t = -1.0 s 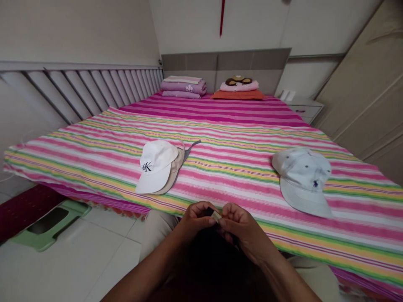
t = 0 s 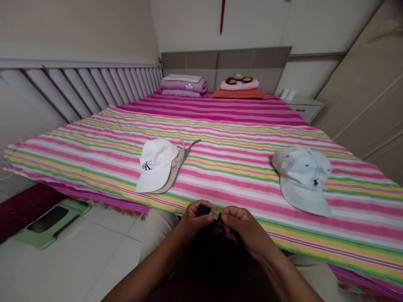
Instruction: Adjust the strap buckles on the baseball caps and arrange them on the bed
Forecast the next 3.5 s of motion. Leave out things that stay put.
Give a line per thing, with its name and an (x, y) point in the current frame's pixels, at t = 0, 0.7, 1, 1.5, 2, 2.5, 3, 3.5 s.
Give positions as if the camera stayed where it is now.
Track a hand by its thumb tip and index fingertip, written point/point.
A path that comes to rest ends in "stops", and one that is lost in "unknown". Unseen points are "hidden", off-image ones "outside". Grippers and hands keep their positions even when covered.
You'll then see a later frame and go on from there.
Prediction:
left hand: (215, 218)/(214, 209) (216, 219)/(215, 211) (213, 217)/(213, 208) (210, 206)/(216, 210) (209, 207)/(211, 219) (211, 214)/(213, 218) (210, 208)/(213, 214) (211, 212)/(211, 217)
right hand: (221, 214)/(225, 225) (219, 214)/(222, 224) (220, 216)/(218, 219) (218, 216)/(224, 212) (222, 206)/(224, 210) (222, 216)/(230, 228) (218, 215)/(220, 225) (220, 215)/(220, 222)

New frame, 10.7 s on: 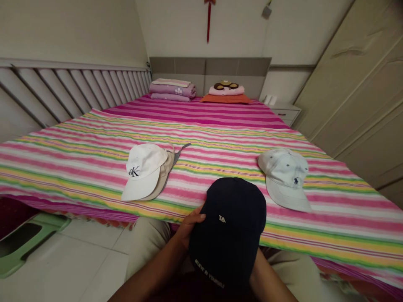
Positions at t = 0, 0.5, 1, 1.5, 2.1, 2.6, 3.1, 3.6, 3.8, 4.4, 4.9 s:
navy baseball cap: (228, 230) (222, 221) (220, 225) (218, 223) (213, 220) (213, 222) (213, 222) (221, 225) (222, 223) (228, 197) (246, 165)
left hand: (207, 218)/(214, 204) (202, 213)/(208, 199) (198, 217)/(209, 210) (195, 214)/(209, 215) (196, 215)/(212, 213) (195, 221)/(211, 215) (194, 217)/(207, 216) (197, 217)/(211, 218) (197, 208)/(208, 208) (209, 179)/(226, 181) (231, 179)/(230, 174)

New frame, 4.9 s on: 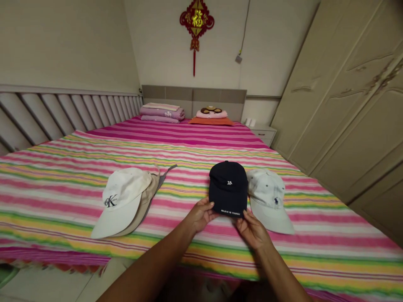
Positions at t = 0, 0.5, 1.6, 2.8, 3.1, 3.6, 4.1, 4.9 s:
navy baseball cap: (228, 189) (228, 191) (224, 199) stops
white CK baseball cap: (122, 200) (122, 200) (122, 200) (122, 200) (120, 200) (118, 196) (129, 186) (183, 251)
left hand: (215, 204)/(214, 198) (218, 208)/(213, 198) (185, 237)/(183, 227) (102, 236)/(100, 240) (104, 233)/(102, 237) (98, 230)/(96, 230) (117, 235)/(110, 220) (147, 258)/(156, 248)
right hand: (240, 211)/(245, 207) (240, 210)/(244, 213) (227, 239)/(229, 242) (194, 267)/(193, 272) (195, 264)/(194, 271) (196, 266)/(194, 272) (191, 265)/(189, 268) (210, 229)/(203, 223)

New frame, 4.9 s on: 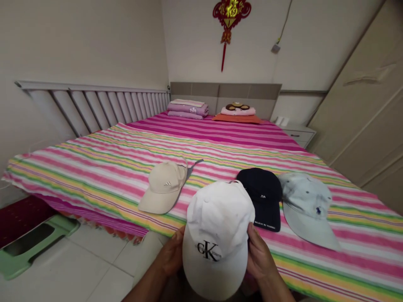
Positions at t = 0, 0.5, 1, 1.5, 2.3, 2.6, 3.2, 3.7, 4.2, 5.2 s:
white CK baseball cap: (217, 237) (220, 246) (220, 245) (222, 246) (227, 274) (227, 279) (228, 287) (228, 290) (230, 292) (230, 287)
left hand: (185, 235)/(190, 229) (193, 219)/(200, 219) (192, 210)/(194, 207) unknown
right hand: (246, 222)/(237, 215) (253, 223)/(236, 223) (252, 221)/(238, 225) (259, 228)/(243, 231) (262, 263)/(254, 251) (275, 256)/(254, 256) (271, 256)/(245, 233) (269, 250)/(245, 236) (272, 251)/(251, 227) (252, 239)/(244, 234)

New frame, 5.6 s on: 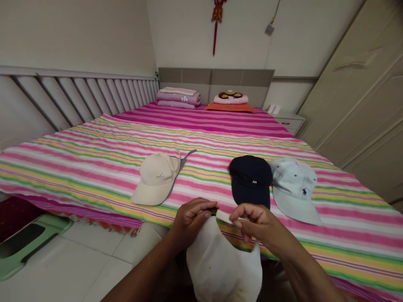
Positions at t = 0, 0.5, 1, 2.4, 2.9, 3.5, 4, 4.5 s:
white CK baseball cap: (224, 266) (223, 269) (224, 271) stops
left hand: (209, 212)/(218, 203) (216, 220)/(229, 209) (221, 227)/(223, 203) (223, 236)/(220, 194) (221, 230)/(219, 226) (220, 229)/(216, 226) (221, 229)/(216, 228) (221, 227)/(221, 229)
right hand: (232, 222)/(231, 220) (235, 217)/(239, 225) (229, 214)/(235, 228) (229, 221)/(236, 229) (228, 218)/(231, 228) (229, 221)/(231, 224) (224, 223)/(227, 219) (224, 226)/(226, 221)

